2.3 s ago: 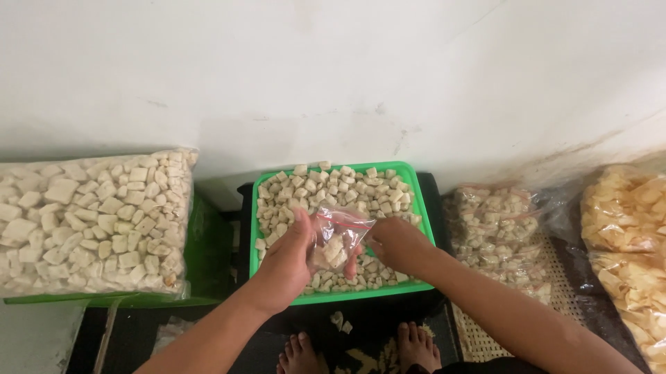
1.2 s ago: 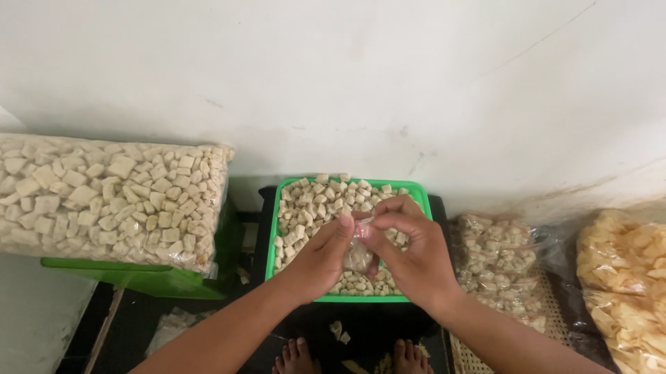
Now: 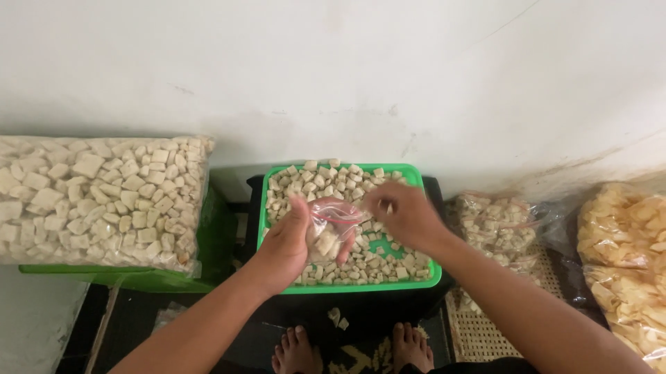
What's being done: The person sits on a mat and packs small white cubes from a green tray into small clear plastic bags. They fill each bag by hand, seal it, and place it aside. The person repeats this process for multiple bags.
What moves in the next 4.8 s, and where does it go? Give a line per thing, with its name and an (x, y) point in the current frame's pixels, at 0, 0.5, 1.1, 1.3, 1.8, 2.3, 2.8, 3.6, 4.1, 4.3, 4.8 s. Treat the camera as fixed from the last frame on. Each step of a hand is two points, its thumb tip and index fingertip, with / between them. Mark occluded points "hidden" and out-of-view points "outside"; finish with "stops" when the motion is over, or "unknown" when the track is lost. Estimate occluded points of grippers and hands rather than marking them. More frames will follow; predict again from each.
small clear plastic zip bag: (331, 232) (330, 231) (346, 242) (345, 237) (339, 243) (351, 235) (351, 250) (330, 234) (346, 245) (347, 247) (343, 250)
small white cube: hidden hidden (360, 217) (374, 196) hidden hidden hidden hidden hidden hidden hidden
left hand: (287, 194)/(360, 223) (290, 194)/(363, 208) (318, 208)/(373, 222) (315, 205)/(371, 218) (318, 214)/(370, 217) (340, 211)/(374, 241) (350, 236)/(383, 239) (300, 198)/(363, 234) (332, 213)/(371, 251) (335, 215)/(367, 247) (331, 211)/(369, 240)
right hand: (372, 206)/(369, 208) (367, 239)/(364, 239) (363, 216)/(369, 203) (378, 198)/(382, 190) (337, 265)/(338, 241) (355, 217)/(353, 215) (364, 222)/(372, 219) (370, 242)/(366, 239) (369, 221)/(371, 205) (360, 228)/(360, 216) (353, 244)/(356, 242)

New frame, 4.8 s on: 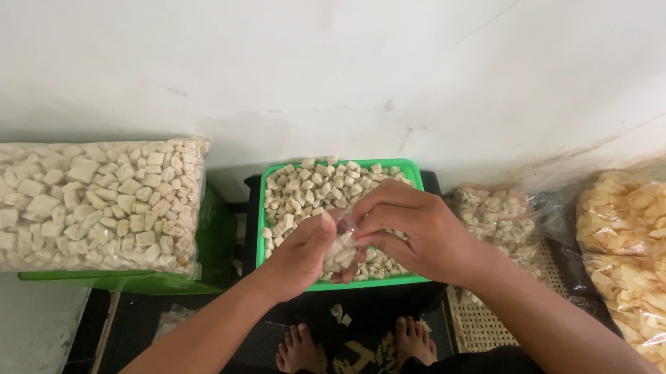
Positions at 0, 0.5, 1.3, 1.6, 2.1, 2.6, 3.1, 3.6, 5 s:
small clear plastic zip bag: (341, 247) (342, 256) (329, 227) (328, 231) (337, 235) (336, 240) (349, 235) (344, 230) hidden
left hand: (328, 210)/(367, 237) (338, 222)/(371, 259) (300, 189)/(362, 207) (302, 186)/(363, 208) (319, 198)/(371, 210) (318, 200)/(349, 188) (344, 215)/(347, 252) (346, 207)/(352, 217) (424, 340)/(412, 342)
right hand: (351, 242)/(354, 239) (352, 241)/(350, 238) (363, 241)/(360, 232) (364, 242)/(362, 236) (361, 204)/(367, 183) (337, 239)/(338, 225) (359, 215)/(350, 214) (358, 214)/(361, 202) (558, 243)/(549, 246)

